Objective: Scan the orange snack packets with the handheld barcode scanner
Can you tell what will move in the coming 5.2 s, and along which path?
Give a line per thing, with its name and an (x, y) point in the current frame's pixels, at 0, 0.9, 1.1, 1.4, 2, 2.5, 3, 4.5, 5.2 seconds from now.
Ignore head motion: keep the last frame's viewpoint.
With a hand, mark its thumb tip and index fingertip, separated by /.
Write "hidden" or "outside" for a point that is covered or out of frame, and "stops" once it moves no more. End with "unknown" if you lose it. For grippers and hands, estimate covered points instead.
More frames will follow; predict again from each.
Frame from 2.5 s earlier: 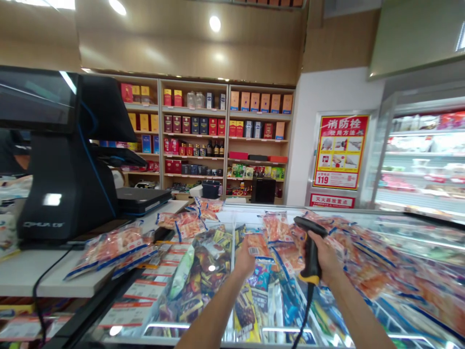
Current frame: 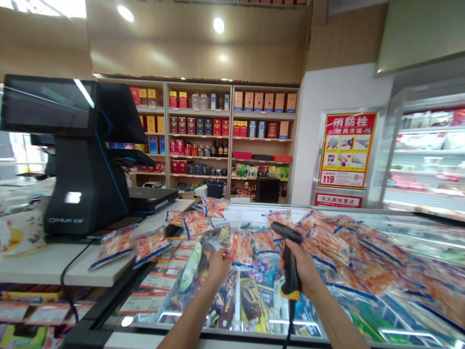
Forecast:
black and yellow barcode scanner: (290, 260) (337, 269) (337, 269) (327, 266) (299, 267) (271, 269) (251, 267) (315, 261) (314, 260)
orange snack packet with blue edge: hidden (260, 237) (262, 240) (262, 242) (254, 250) (254, 250) hidden hidden hidden
orange snack packet with blue edge: (151, 245) (151, 245) (151, 245) (151, 245) (151, 245) (150, 242) (190, 237) (262, 231) (262, 232)
right hand: (286, 240)/(284, 251) (331, 250)/(330, 259) (331, 251)/(329, 260) (321, 248)/(320, 259) (293, 248)/(291, 259) (267, 249)/(265, 264) (248, 245)/(244, 257) (310, 243)/(308, 254) (309, 242)/(304, 249)

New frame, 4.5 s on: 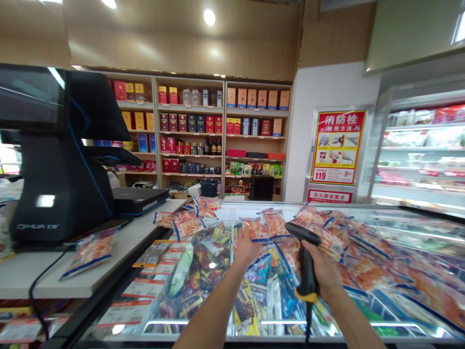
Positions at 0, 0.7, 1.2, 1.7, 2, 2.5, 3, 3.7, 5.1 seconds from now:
black and yellow barcode scanner: (306, 260) (305, 259) (247, 260) (232, 258) (238, 258) (240, 263) (187, 260) (126, 277) (108, 307)
orange snack packet with blue edge: (254, 230) (254, 231) (229, 246) (229, 246) (229, 246) (229, 246) (229, 246) (261, 243) hidden
orange snack packet with blue edge: (91, 252) (91, 252) (82, 255) (136, 244) (155, 234) (193, 247) (192, 247) (189, 248) (202, 250)
left hand: (258, 244)/(246, 228) (270, 255)/(263, 247) (135, 246)/(124, 237) (139, 255)/(139, 241) (145, 250)/(152, 240) (184, 262)/(183, 243) (183, 245)/(194, 249) (137, 264)/(137, 270) (130, 283)/(126, 296)
right hand: (301, 242)/(299, 252) (300, 241)/(296, 248) (245, 241)/(241, 255) (230, 240)/(225, 255) (236, 241)/(231, 256) (238, 241)/(233, 257) (194, 237)/(186, 246) (261, 255)/(257, 243) (216, 244)/(222, 250)

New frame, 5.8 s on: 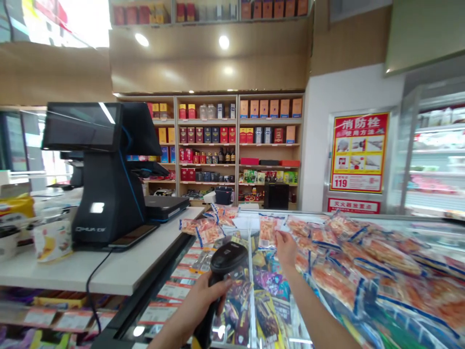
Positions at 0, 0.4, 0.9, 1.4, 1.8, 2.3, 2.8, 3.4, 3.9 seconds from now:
black and yellow barcode scanner: (217, 289) (235, 257) (236, 271) (216, 284) (185, 290) (157, 297) (155, 301) (212, 295) (222, 292)
orange snack packet with blue edge: (270, 231) (278, 223) (278, 225) (321, 238) (322, 242) hidden hidden hidden hidden
gray snack packet with orange edges: (204, 261) (204, 261) (204, 261) (204, 261) (204, 261) (204, 261) (207, 259) (260, 237) (267, 237)
left hand: (232, 273)/(228, 286) (244, 246)/(242, 256) (251, 260)/(246, 272) (230, 268)/(225, 284) (202, 269)/(197, 283) (176, 278)/(168, 296) (174, 281)/(165, 303) (225, 287)/(219, 295) (237, 282)/(231, 291)
right hand: (279, 232)/(277, 233) (290, 228)/(288, 227) (288, 227)/(287, 227) (320, 236)/(320, 236) (331, 240)/(334, 230) (229, 250)/(232, 251) (224, 248)/(224, 249) (271, 225)/(270, 228) (277, 225)/(276, 227)

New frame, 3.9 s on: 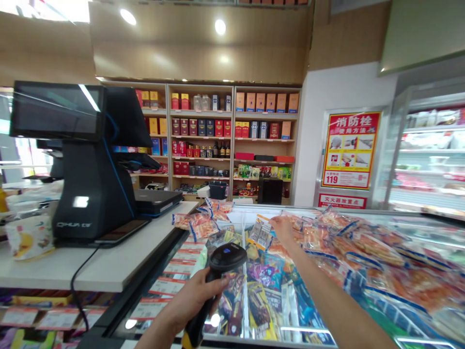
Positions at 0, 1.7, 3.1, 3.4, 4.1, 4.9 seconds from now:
black and yellow barcode scanner: (214, 289) (162, 273) (177, 271) (171, 287) (198, 289) (187, 264)
orange snack packet with blue edge: (204, 229) (211, 231) (220, 268) (231, 255) (257, 227) (286, 228)
left hand: (230, 279)/(224, 287) (177, 260)/(174, 275) (194, 264)/(187, 283) (193, 268)/(187, 288) (215, 275)/(205, 289) (201, 253)/(195, 266)
right hand: (271, 220)/(269, 222) (229, 239)/(225, 239) (223, 257)/(229, 256) unknown

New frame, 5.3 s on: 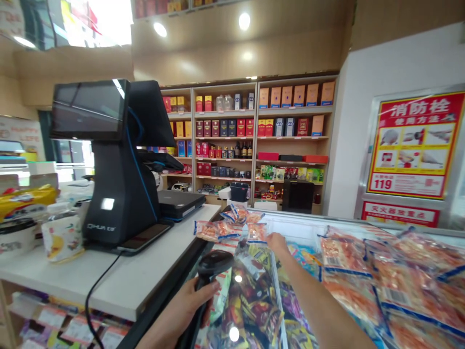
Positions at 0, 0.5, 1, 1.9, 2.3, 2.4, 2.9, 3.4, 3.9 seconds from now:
black and yellow barcode scanner: (203, 293) (212, 336) outside (189, 293) (194, 291) (195, 290) (191, 333) outside outside
orange snack packet with blue edge: (256, 232) (279, 238) (283, 238) (306, 254) stops
orange snack packet with blue edge: (239, 213) (239, 213) (239, 213) (239, 213) (252, 225) (258, 231) (268, 286) (267, 284) (261, 284)
left hand: (220, 279)/(214, 296) (236, 311)/(224, 331) (255, 336)/outside (207, 282)/(200, 304) unknown
right hand: (268, 237)/(268, 242) (294, 247)/(291, 249) (300, 250)/(297, 252) (255, 231)/(253, 222) (253, 229)/(250, 228) (257, 236)/(252, 233) (275, 290)/(270, 266) (279, 274)/(284, 289) (271, 273)/(272, 282)

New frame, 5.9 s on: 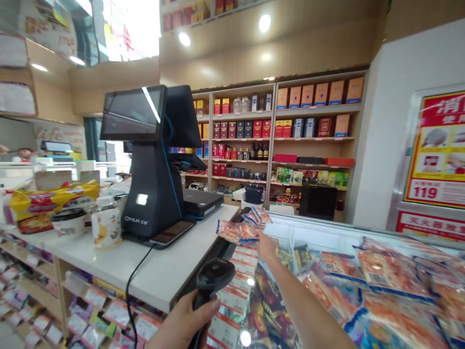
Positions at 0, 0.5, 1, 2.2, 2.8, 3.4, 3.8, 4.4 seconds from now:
black and yellow barcode scanner: (206, 302) (206, 321) (207, 322) outside outside (227, 342) (229, 337) outside
orange snack packet with blue edge: (248, 234) (252, 236) (269, 277) (295, 305) (325, 296) (357, 273) stops
orange snack packet with blue edge: (259, 216) (259, 216) (259, 216) (259, 216) (259, 216) (259, 216) (270, 253) (294, 268)
orange snack packet with blue edge: (229, 231) (229, 231) (239, 252) stops
left hand: (222, 296)/(215, 311) (226, 313)/(219, 335) (227, 313)/(220, 338) outside outside (250, 320)/outside (250, 321)/(238, 345) outside
right hand: (260, 243)/(256, 236) (262, 249)/(261, 239) (296, 290)/(284, 287) (328, 319)/(318, 317) (372, 317)/(360, 315) (301, 259)/(300, 263) (281, 265)/(281, 269) (324, 290)/(316, 288)

